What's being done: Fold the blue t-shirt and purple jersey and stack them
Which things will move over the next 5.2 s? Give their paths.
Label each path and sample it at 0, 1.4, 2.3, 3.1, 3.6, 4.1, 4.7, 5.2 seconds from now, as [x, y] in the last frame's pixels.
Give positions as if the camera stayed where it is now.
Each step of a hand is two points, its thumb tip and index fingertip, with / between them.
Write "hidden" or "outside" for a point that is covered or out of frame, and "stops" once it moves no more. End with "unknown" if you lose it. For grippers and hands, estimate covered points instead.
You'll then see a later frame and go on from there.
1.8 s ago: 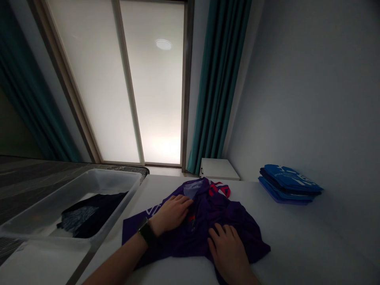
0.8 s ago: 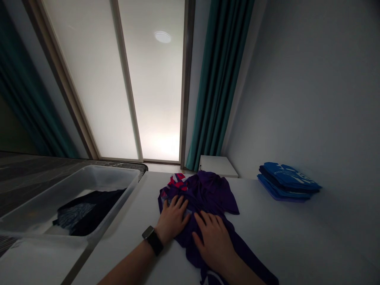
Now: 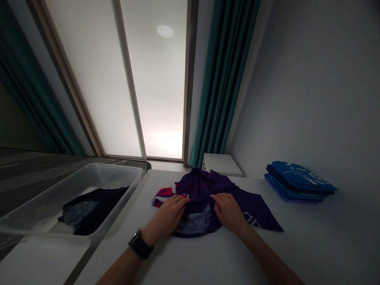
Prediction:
purple jersey with red striped sleeve: [205, 194] [204, 180] [201, 168] [199, 184] [200, 188] [204, 187] [202, 180] [201, 199]
left hand: [184, 207]/[192, 202] [183, 177]/[186, 178] [179, 157]/[183, 162] [176, 201]/[180, 199] [174, 213]/[182, 209] [174, 200]/[177, 195] [174, 186]/[175, 175] [176, 233]/[173, 237]
right hand: [216, 204]/[208, 197] [222, 175]/[216, 174] [225, 156]/[220, 156] [225, 205]/[223, 201] [232, 202]/[228, 196] [242, 203]/[234, 194] [231, 188]/[226, 177] [239, 233]/[232, 215]

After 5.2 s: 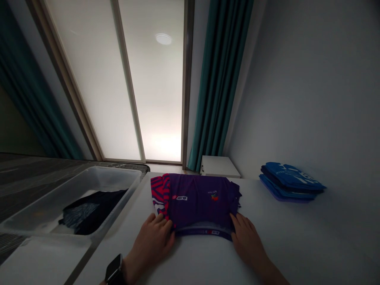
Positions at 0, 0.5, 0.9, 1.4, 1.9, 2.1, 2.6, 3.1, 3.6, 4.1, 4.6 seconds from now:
purple jersey with red striped sleeve: [198, 199] [199, 200] [193, 203] [193, 199] [199, 201] [198, 205] [198, 208] [198, 203] [199, 202] [199, 200] [199, 205]
left hand: [173, 232]/[171, 236] [182, 214]/[186, 200] [174, 219]/[174, 203] [171, 187]/[170, 180] [168, 188]/[164, 180] [167, 192]/[166, 184] [167, 193]/[168, 188] [164, 179]/[163, 182] [159, 180]/[162, 179] [161, 185]/[161, 182] [158, 199]/[156, 193]
right hand: [235, 232]/[228, 216] [234, 235]/[233, 215] [233, 216]/[229, 216] [219, 191]/[219, 185] [241, 202]/[241, 197] [242, 210]/[236, 203] [234, 198]/[232, 194] [234, 185]/[233, 186] [237, 186]/[231, 182] [235, 192]/[233, 188] [242, 206]/[239, 201]

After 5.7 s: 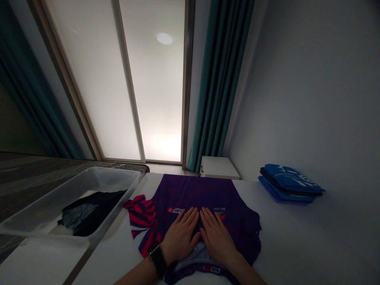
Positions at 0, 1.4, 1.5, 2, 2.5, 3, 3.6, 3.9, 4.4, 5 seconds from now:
purple jersey with red striped sleeve: [199, 210] [196, 211] [197, 210] [198, 209] [195, 211] [197, 217] [196, 223] [198, 223] [197, 225] [190, 228]
left hand: [199, 236]/[202, 215] [180, 216]/[183, 201] [180, 217]/[182, 202] [179, 215]/[182, 202] [189, 234]/[196, 218] [189, 263]/[195, 233] outside/[198, 246] outside/[200, 246] [157, 245]/[166, 228] [121, 235]/[123, 238]
right hand: [199, 229]/[199, 213] [199, 226]/[198, 211] [199, 223]/[197, 208] [197, 224]/[196, 209] [204, 230]/[199, 215] [203, 253]/[203, 228] [210, 278]/[205, 241] [209, 257]/[205, 235] [206, 254]/[203, 232] [139, 215]/[132, 218]

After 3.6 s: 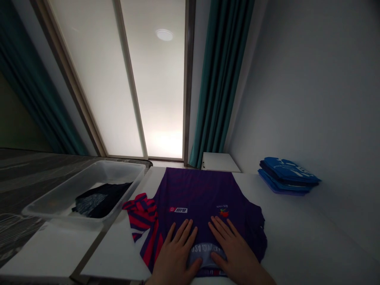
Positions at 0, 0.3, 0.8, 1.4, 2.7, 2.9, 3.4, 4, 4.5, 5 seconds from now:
left hand: [198, 260]/[201, 228] [199, 261]/[202, 228] [164, 226]/[171, 212] [131, 218]/[133, 220] [136, 218]/[138, 224] [134, 217]/[136, 224] [134, 217]/[133, 209] [147, 234]/[152, 228] [158, 194]/[163, 192] [160, 199]/[161, 201]
right hand: [211, 254]/[207, 224] [211, 237]/[207, 220] [208, 235]/[205, 218] [147, 201]/[140, 204] [139, 197]/[135, 200] [136, 202]/[128, 201] [146, 201]/[137, 204] [170, 200]/[167, 201] [184, 204]/[177, 196] [192, 211]/[179, 197]

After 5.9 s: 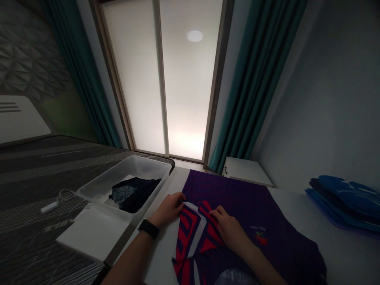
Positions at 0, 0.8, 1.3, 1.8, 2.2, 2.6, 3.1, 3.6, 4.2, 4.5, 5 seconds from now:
left hand: [183, 204]/[186, 202] [183, 205]/[186, 202] [183, 204]/[185, 203] [183, 201]/[185, 201] [182, 200]/[185, 201] [181, 200]/[185, 200] [182, 199]/[185, 200] [181, 198]/[185, 199] [179, 194]/[184, 195] stops
right hand: [221, 222]/[208, 214] [202, 201]/[201, 199] [204, 203]/[203, 202] [200, 189]/[200, 189] [204, 193]/[206, 189] [215, 197]/[209, 186] [208, 227]/[201, 227] [194, 256]/[195, 262] [208, 267]/[197, 260] [206, 276]/[199, 241] [189, 266]/[183, 265]

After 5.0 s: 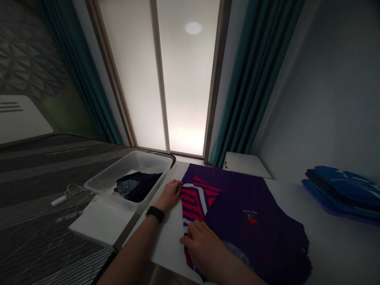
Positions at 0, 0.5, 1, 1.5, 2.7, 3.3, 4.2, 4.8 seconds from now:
left hand: [180, 187]/[184, 187] [186, 220]/[182, 228] [184, 244]/[183, 250] [178, 242]/[179, 244] [182, 251]/[191, 247] [175, 267]/[189, 254] [198, 266]/[203, 223] [205, 266]/[209, 225]
right hand: [190, 246]/[184, 245] [202, 241]/[197, 246] outside/[192, 255] [207, 269]/[190, 250] [204, 249]/[190, 237] [207, 242]/[195, 227] [226, 246]/[224, 220] [234, 262]/[229, 230]

